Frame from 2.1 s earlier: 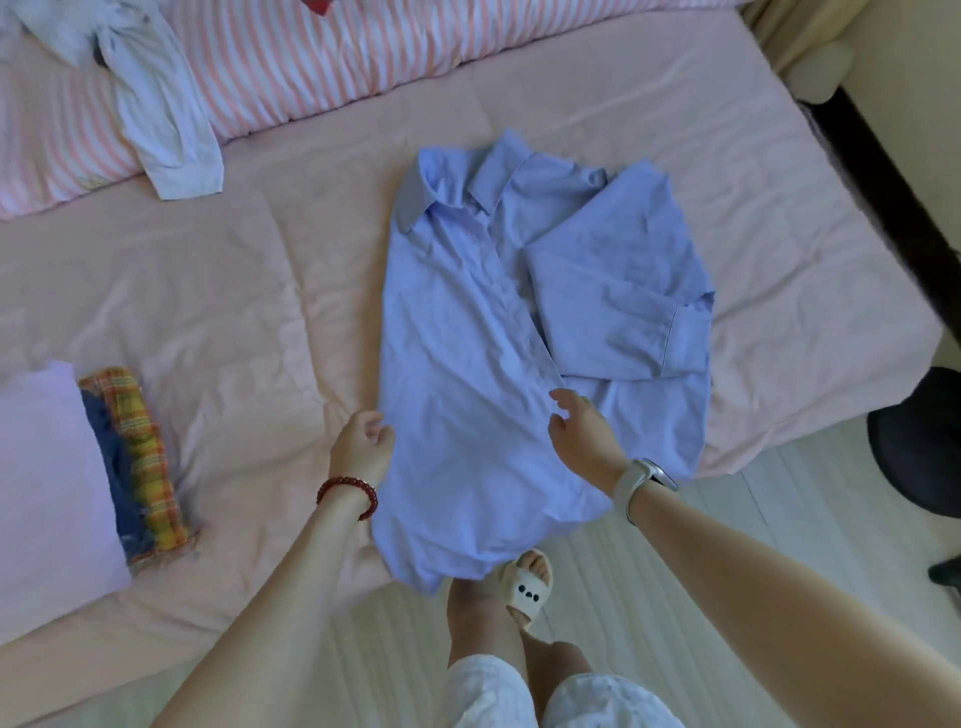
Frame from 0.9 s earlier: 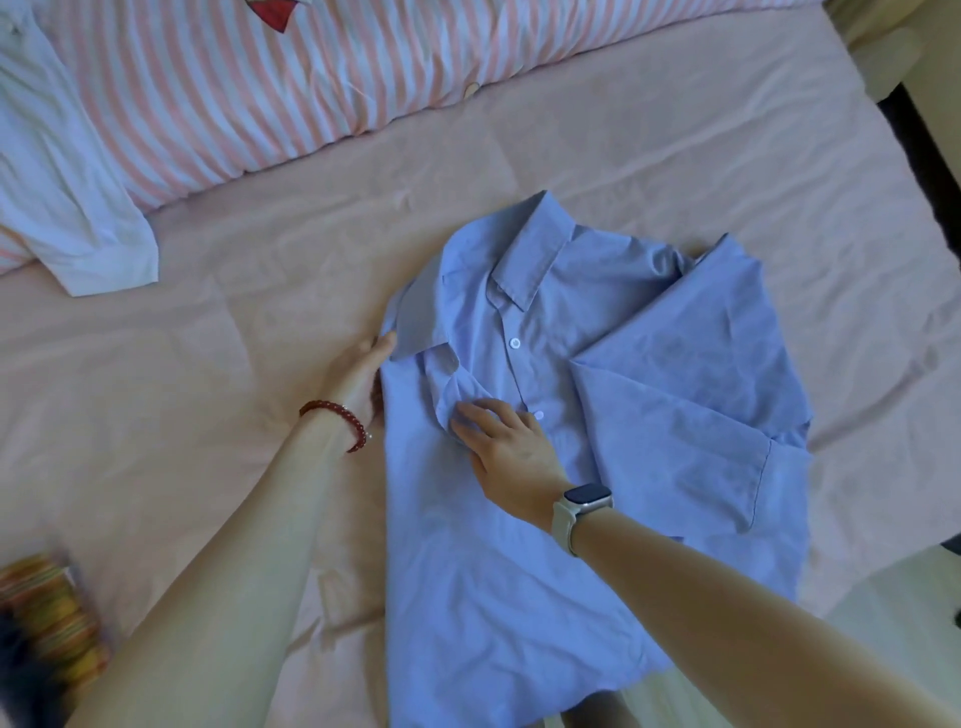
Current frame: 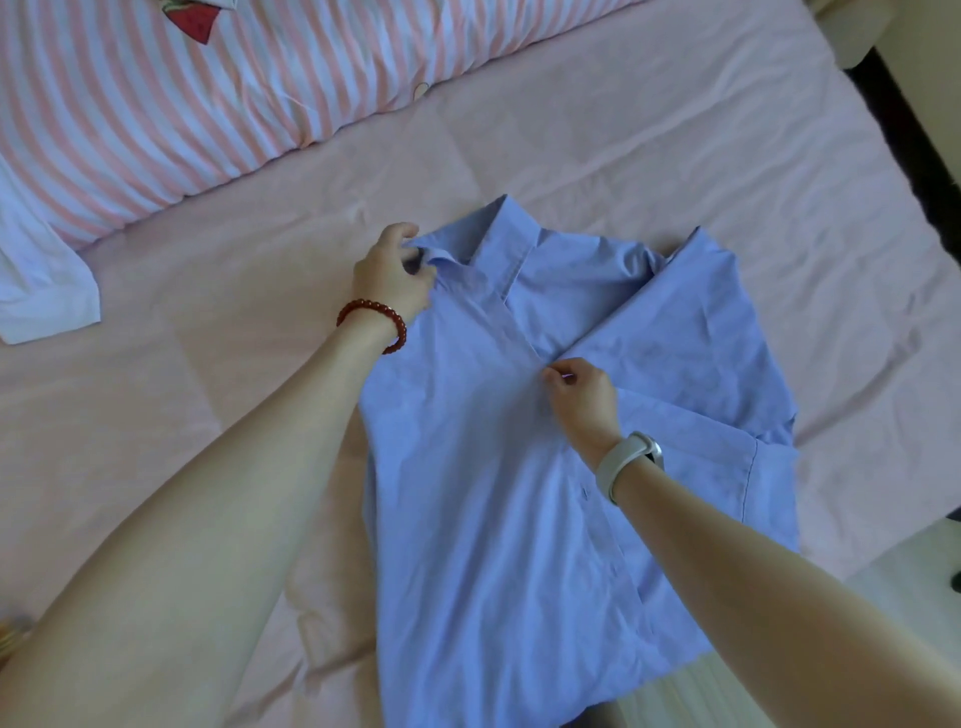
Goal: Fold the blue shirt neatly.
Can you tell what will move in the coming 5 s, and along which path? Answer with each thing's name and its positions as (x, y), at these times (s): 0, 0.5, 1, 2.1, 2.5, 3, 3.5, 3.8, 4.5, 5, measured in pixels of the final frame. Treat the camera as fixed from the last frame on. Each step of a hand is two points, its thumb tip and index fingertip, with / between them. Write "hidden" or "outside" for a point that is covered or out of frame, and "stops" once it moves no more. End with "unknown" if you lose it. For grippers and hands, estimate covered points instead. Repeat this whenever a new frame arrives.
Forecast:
blue button-up shirt: (563, 458) (560, 459) (554, 488) (542, 517) (537, 518) (536, 583) (518, 575) (460, 662) outside outside
left hand: (424, 262)/(418, 229) (346, 398)/(350, 396) (383, 453)/(383, 457) (260, 628)/(227, 604) outside outside (257, 687)/outside outside outside outside
right hand: (551, 367)/(543, 372) (528, 428)/(519, 387) (530, 406)/(526, 398) (486, 504)/(465, 448) (447, 659)/(412, 614) (336, 716)/(345, 716) (371, 694)/(370, 699) (364, 693)/(364, 630) outside outside

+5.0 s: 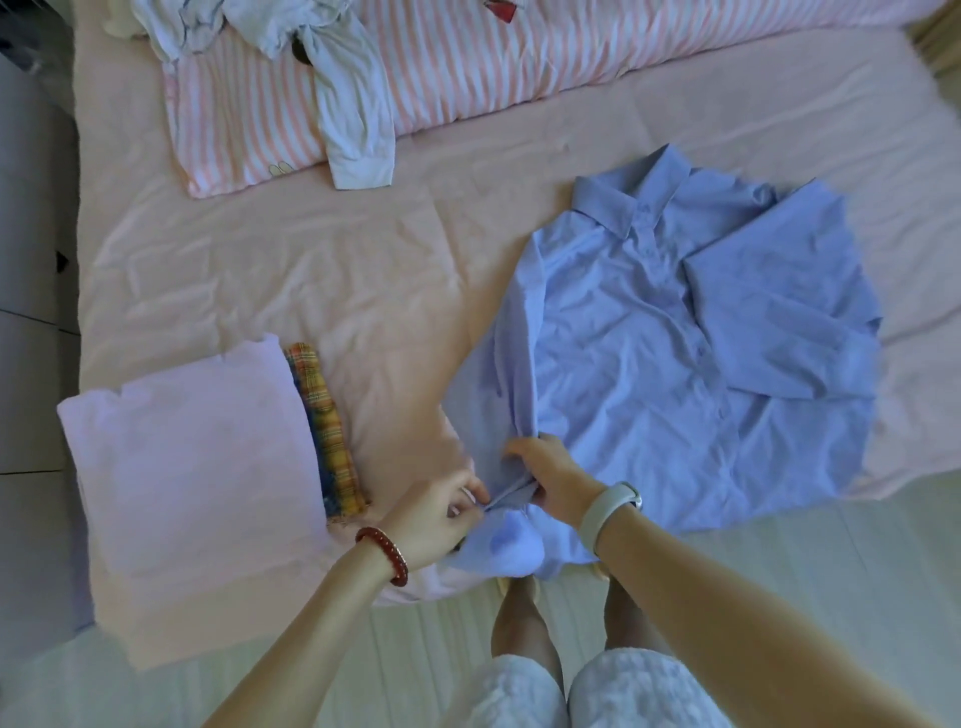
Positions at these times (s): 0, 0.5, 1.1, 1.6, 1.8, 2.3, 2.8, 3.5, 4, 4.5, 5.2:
blue button-up shirt: (683, 360) (697, 374) (703, 363) (710, 359) (697, 353) (684, 347) (728, 342) (691, 337) (691, 330) (681, 326) (698, 323)
left hand: (477, 509)/(488, 507) (556, 390)/(583, 382) (595, 266)/(589, 273) (634, 266)/(627, 282) (645, 278)/(641, 286) (673, 391)/(667, 354) (621, 304)/(636, 316) (663, 348)/(650, 375) (626, 300)/(609, 279) (596, 267)/(593, 255) (649, 340)/(651, 349)
right hand: (497, 452)/(497, 449) (545, 471)/(551, 477) (782, 472)/(793, 489) (857, 504)/(862, 511) (880, 497)/(863, 492) (826, 344)/(844, 304) (713, 385)/(689, 376) (757, 393)/(751, 382) (713, 312)/(689, 314) (696, 319)/(657, 291) (794, 254)/(782, 226)

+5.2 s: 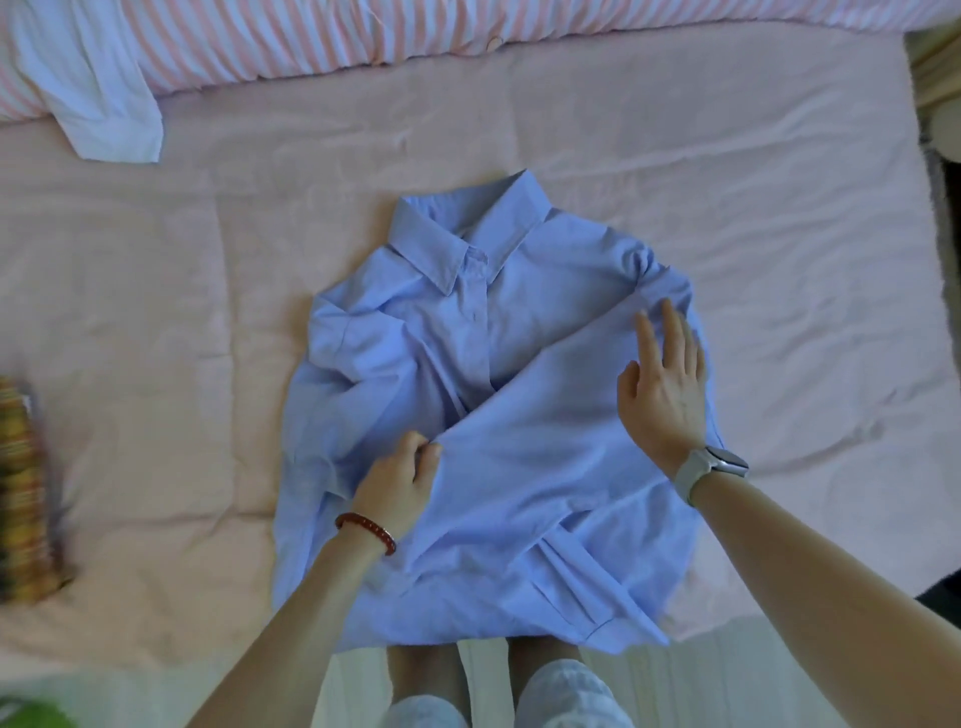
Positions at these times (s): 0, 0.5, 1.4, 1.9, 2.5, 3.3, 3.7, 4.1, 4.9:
blue button-up shirt: (495, 435) (497, 431) (482, 413) (479, 377) (477, 359) (463, 464) (464, 512) (455, 518) (469, 508)
left hand: (432, 445)/(425, 461) (406, 427)/(387, 392) (363, 169)/(353, 187) (382, 139)/(369, 158) (418, 208)/(391, 203) (384, 324)/(374, 321) (381, 614)/(378, 592) (388, 456)/(391, 410) (339, 404)/(336, 388)
right hand: (638, 367)/(641, 321) (594, 352)/(588, 322) (623, 185)/(625, 186) (584, 158)/(589, 150) (532, 192)/(548, 178) (542, 317)/(544, 313) (540, 586)/(539, 571) (563, 507)/(548, 472) (621, 393)/(622, 376)

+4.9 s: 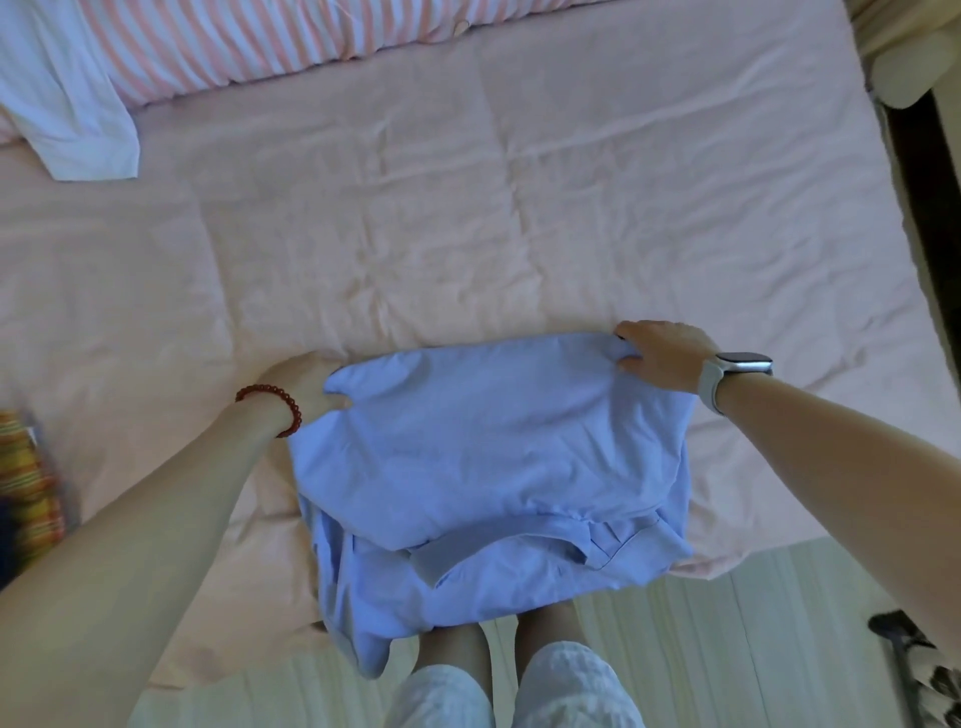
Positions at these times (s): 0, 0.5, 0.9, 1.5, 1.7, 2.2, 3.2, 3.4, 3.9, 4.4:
blue button-up shirt: (493, 480) (481, 355) (468, 376) (474, 406) (473, 403) (485, 403) (491, 393) (496, 394) (512, 396) (485, 397)
left hand: (352, 398)/(346, 383) (277, 177)/(262, 177) (264, 356)/(282, 347) (328, 443)/(326, 417) (348, 332)/(328, 293) (386, 326)/(375, 296) (460, 309)/(449, 288) (544, 300)/(535, 271) (558, 301)/(564, 311) (496, 377)/(470, 331)
right hand: (622, 351)/(620, 336) (691, 157)/(693, 149) (676, 341)/(667, 339) (610, 425)/(599, 412) (633, 320)/(644, 302) (730, 311)/(716, 302) (769, 302)/(761, 289) (681, 334)/(700, 313) (636, 339)/(628, 370) (640, 381)/(660, 370)

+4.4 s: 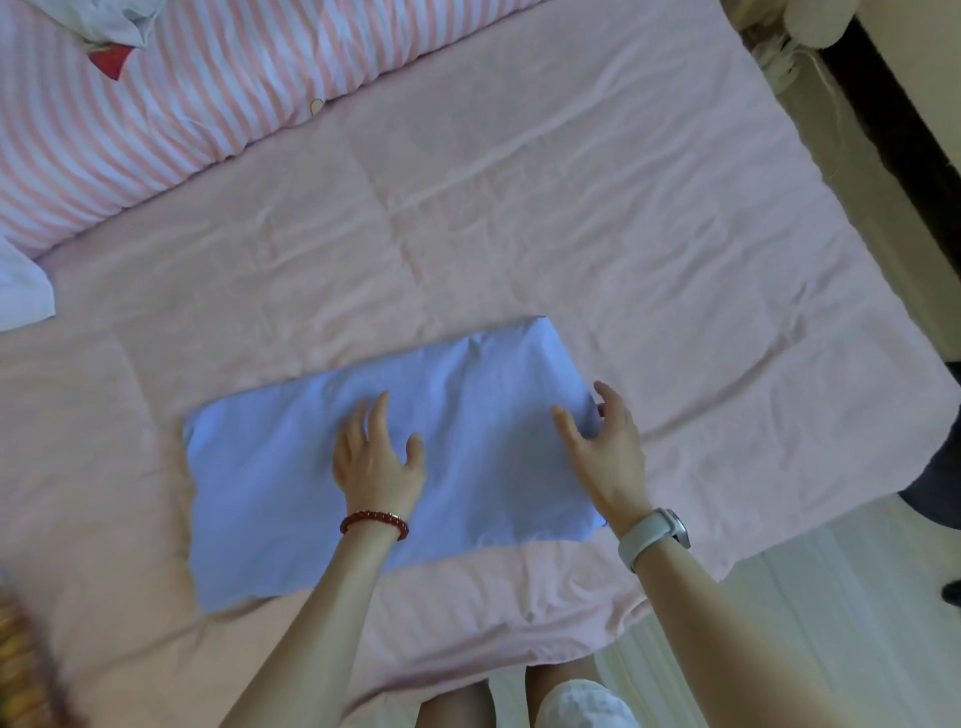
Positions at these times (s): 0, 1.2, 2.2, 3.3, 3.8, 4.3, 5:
blue button-up shirt: (398, 458) (248, 510) (258, 497) (265, 491) (299, 472) (308, 476) (315, 478)
left hand: (409, 434)/(377, 393) (204, 527)/(195, 525) (157, 573)/(144, 585) (156, 531)/(178, 504) (218, 513)/(218, 522) (199, 521)/(202, 523) (198, 577)/(189, 573)
right hand: (551, 410)/(582, 390) (244, 470)/(236, 452) (333, 589)/(310, 574) (288, 421)/(306, 410) (296, 523)/(288, 487) (401, 560)/(377, 567) (447, 578)/(443, 564)

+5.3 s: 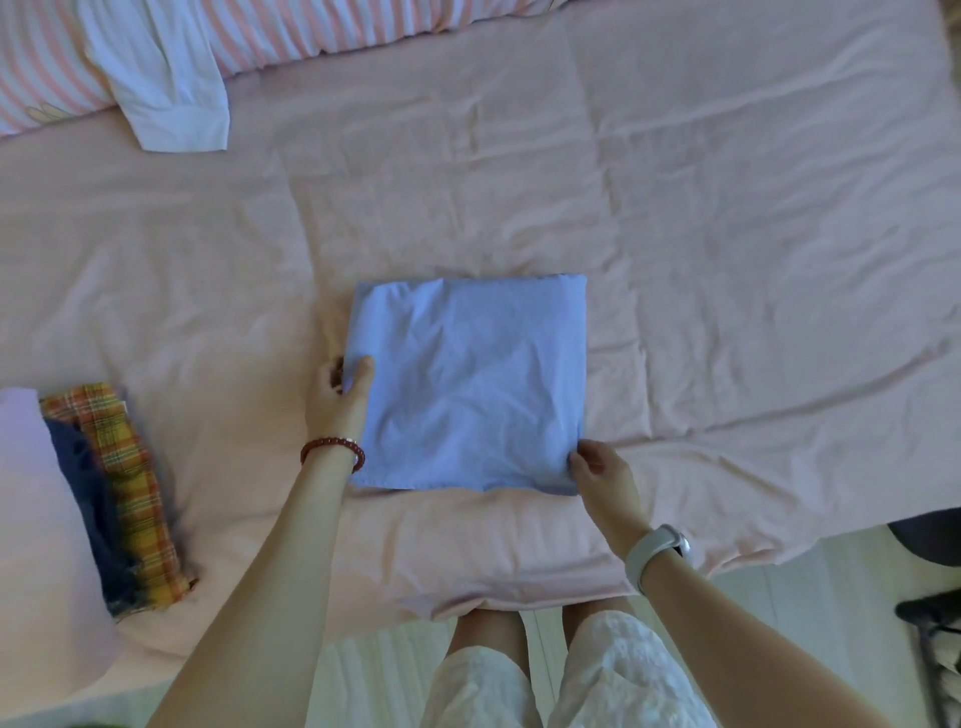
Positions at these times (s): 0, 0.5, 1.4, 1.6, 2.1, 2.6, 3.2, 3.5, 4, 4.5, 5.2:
blue button-up shirt: (468, 384) (462, 382) (467, 382) (466, 383) (479, 383) (235, 584) outside outside stops
left hand: (366, 356)/(352, 357) (353, 275)/(361, 286) (407, 380)/(386, 335) (362, 366)/(329, 330) (393, 356)/(349, 324) (33, 602)/outside outside outside outside outside outside
right hand: (572, 455)/(564, 454) (583, 493)/(567, 490) (523, 361)/(528, 314) (555, 366)/(578, 319) (549, 362)/(559, 330) (342, 477)/(338, 426) outside (34, 574)/(54, 536) outside outside/(52, 709) outside

